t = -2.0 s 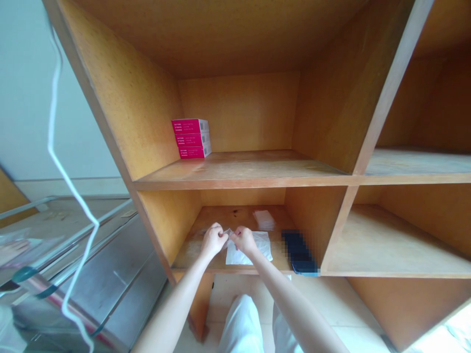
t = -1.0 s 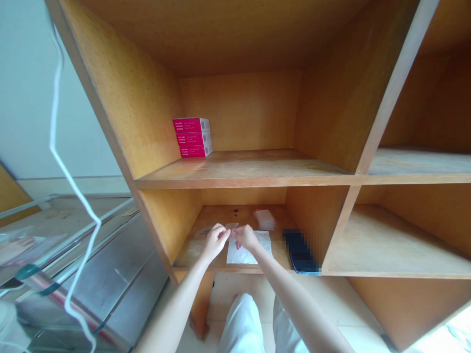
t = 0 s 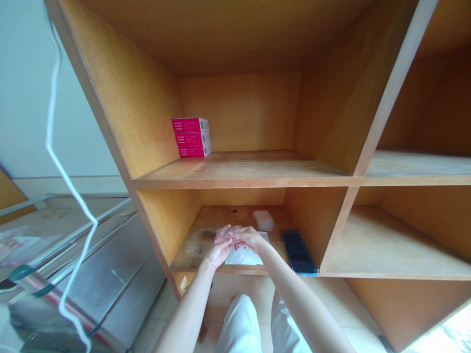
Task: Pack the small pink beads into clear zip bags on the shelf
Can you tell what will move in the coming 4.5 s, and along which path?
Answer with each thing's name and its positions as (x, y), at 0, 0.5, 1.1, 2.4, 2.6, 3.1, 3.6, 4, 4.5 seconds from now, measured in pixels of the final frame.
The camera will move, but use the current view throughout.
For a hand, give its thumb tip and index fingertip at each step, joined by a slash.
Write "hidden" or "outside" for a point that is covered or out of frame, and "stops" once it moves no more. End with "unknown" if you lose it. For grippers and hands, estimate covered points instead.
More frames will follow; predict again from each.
small clear zip bag: (227, 235) (227, 234) (231, 235) (237, 234) (237, 233) (240, 233) (238, 232) (235, 231) (234, 232)
left hand: (231, 239)/(231, 226) (230, 239)/(228, 228) (233, 241)/(232, 229) (245, 242)/(242, 231) (244, 241)/(241, 230) (250, 243)/(250, 235) (244, 239)/(240, 228) (240, 237)/(237, 226) (239, 238)/(235, 226)
right hand: (230, 234)/(231, 238) (249, 226)/(246, 227) (263, 227)/(252, 223) (259, 226)/(247, 227) (262, 227)/(249, 226) (260, 227)/(248, 227) (262, 227)/(249, 226) stops

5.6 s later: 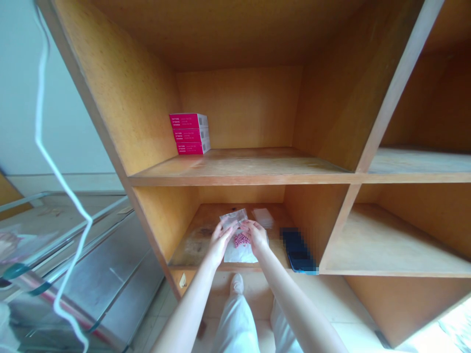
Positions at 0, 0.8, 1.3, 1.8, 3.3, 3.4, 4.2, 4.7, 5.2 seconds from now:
small clear zip bag: (234, 219) (238, 222) (239, 234) (238, 238) (239, 238) (238, 239) (239, 244) (240, 240) (237, 233)
left hand: (233, 228)/(230, 217) (230, 230)/(227, 218) (235, 229)/(237, 229) (234, 232)/(236, 232) (238, 230)/(238, 231) (237, 231)/(238, 231) (235, 233)/(238, 238) (233, 233)/(235, 233) (228, 229)/(230, 226)
right hand: (247, 223)/(246, 222) (250, 220)/(249, 220) (242, 229)/(242, 231) (244, 229)/(243, 234) (241, 229)/(241, 232) (241, 229)/(241, 232) (244, 232)/(241, 235) (247, 227)/(245, 232) (244, 236)/(242, 231)

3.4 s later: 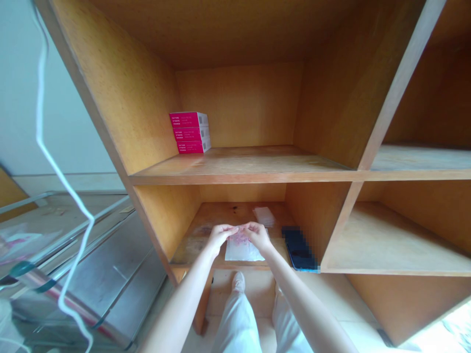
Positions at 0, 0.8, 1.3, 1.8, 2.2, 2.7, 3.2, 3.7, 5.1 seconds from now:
small clear zip bag: (239, 237) (240, 242) (241, 238) (238, 231) (260, 208) (261, 211) (262, 213) stops
left hand: (238, 229)/(239, 230) (236, 232)/(239, 236) (234, 231)/(236, 231) (229, 228)/(231, 225) (223, 236)/(223, 231) (222, 237)/(224, 232) stops
right hand: (242, 228)/(241, 231) (244, 230)/(242, 234) (248, 226)/(246, 231) (245, 234)/(243, 230) (262, 208)/(263, 203) unknown

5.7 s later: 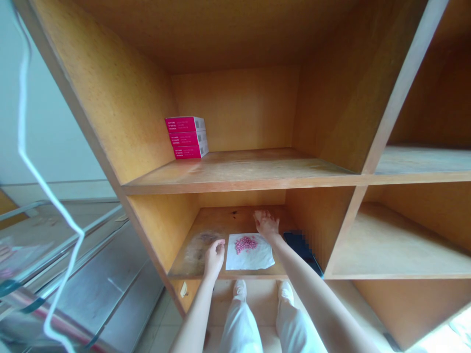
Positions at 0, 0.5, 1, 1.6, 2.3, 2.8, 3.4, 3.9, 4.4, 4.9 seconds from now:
small clear zip bag: (261, 219) (261, 217) (262, 206) (237, 234) (239, 240) (237, 242) (237, 236) (235, 240) (235, 241) (233, 245)
left hand: (221, 246)/(225, 242) (222, 246)/(225, 241) (222, 241)/(220, 234) (233, 233)/(228, 230) (237, 232)/(236, 237) (234, 236)/(236, 238) (232, 236)/(232, 238) (230, 233)/(231, 239) (232, 236)/(234, 241) (235, 260)/(236, 233)
right hand: (257, 218)/(262, 212) (262, 217)/(264, 216) (269, 209)/(263, 205) (247, 244)/(242, 236) (244, 235)/(239, 234) (237, 238)/(236, 240) (242, 234)/(242, 235) (239, 238)/(235, 237) (238, 242)/(235, 254) (233, 245)/(235, 252)

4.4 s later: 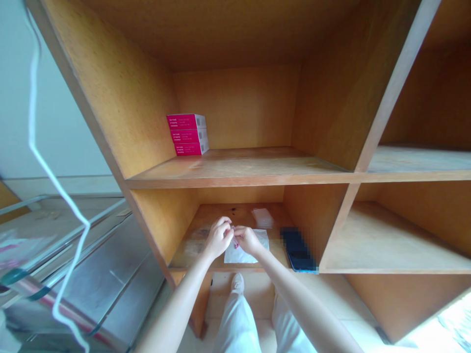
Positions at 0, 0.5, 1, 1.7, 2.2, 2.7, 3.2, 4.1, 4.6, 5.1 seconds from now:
left hand: (231, 230)/(232, 235) (233, 253)/(235, 228) (237, 249)/(238, 230) (234, 241)/(229, 229) stops
right hand: (236, 236)/(233, 247) (231, 239)/(233, 245) (234, 239)/(237, 245) (247, 246)/(246, 245) (249, 242)/(246, 245) (231, 228)/(230, 232) (257, 231)/(252, 232) (250, 226)/(247, 228) (233, 228)/(233, 235) (255, 233)/(250, 236)

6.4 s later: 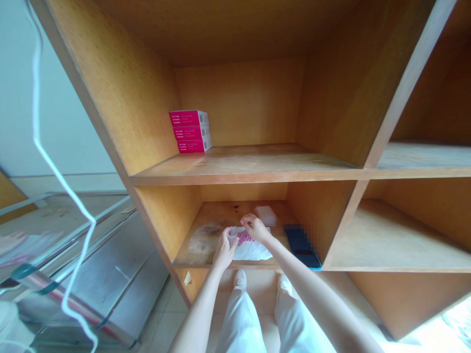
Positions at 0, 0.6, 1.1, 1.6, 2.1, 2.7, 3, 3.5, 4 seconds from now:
right hand: (244, 222)/(241, 226) (257, 232)/(253, 235) (248, 225)/(246, 225) (250, 225)/(246, 227) (255, 238)/(251, 241) (255, 237)/(251, 241) (251, 230)/(249, 232) (241, 225)/(239, 228) (257, 239)/(256, 243)

